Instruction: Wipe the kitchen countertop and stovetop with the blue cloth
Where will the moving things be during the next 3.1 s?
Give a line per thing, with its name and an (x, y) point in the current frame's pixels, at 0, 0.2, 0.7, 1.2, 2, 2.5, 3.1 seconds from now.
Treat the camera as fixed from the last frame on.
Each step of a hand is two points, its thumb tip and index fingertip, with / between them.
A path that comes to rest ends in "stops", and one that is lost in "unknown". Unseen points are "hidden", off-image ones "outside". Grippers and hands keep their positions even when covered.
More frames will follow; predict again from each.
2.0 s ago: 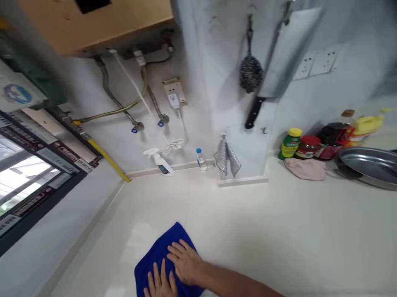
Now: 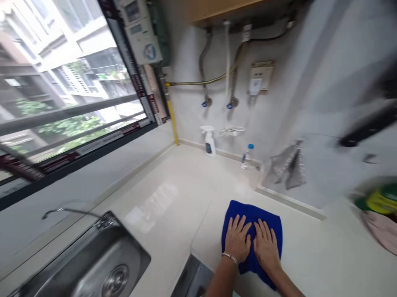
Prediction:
blue cloth: (252, 241) (222, 221) (167, 203) (133, 202) (145, 223) (173, 257) (216, 251)
left hand: (251, 237)/(252, 224) (219, 219)/(221, 208) (163, 202)/(165, 194) (129, 203)/(129, 196) (143, 225)/(140, 217) (171, 261)/(165, 246) (216, 249)/(211, 232)
right hand: (257, 237)/(255, 224) (226, 219)/(225, 208) (170, 199)/(169, 192) (137, 198)/(133, 193) (149, 220)/(143, 214) (179, 250)/(168, 243) (223, 250)/(215, 236)

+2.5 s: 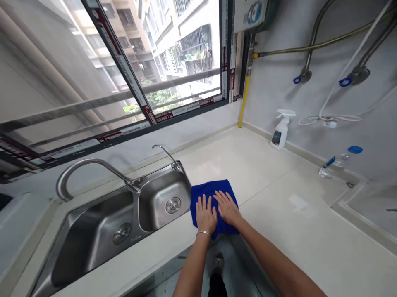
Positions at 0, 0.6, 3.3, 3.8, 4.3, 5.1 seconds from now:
blue cloth: (215, 207) (253, 226) (285, 169) (288, 160) (284, 166) (305, 242)
left hand: (213, 208)/(211, 197) (254, 225)/(253, 210) (302, 170)/(298, 158) (308, 160)/(303, 151) (300, 172)/(300, 161) (320, 259)/(335, 247)
right hand: (220, 206)/(213, 196) (260, 230)/(256, 215) unknown

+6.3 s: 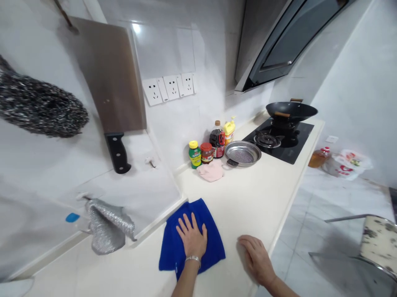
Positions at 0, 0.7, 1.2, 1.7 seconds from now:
blue cloth: (191, 238) (210, 207) (203, 192) (201, 191)
left hand: (201, 226)/(192, 214) (218, 198)/(210, 189) (208, 185)/(204, 177) (209, 186)/(204, 179)

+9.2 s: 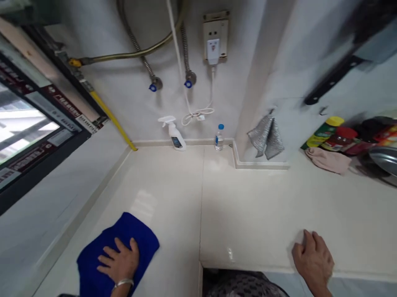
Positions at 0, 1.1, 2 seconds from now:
blue cloth: (118, 257) (259, 219) (256, 191)
left hand: (133, 242)/(113, 240) (273, 223)/(271, 203) (267, 193)/(268, 182)

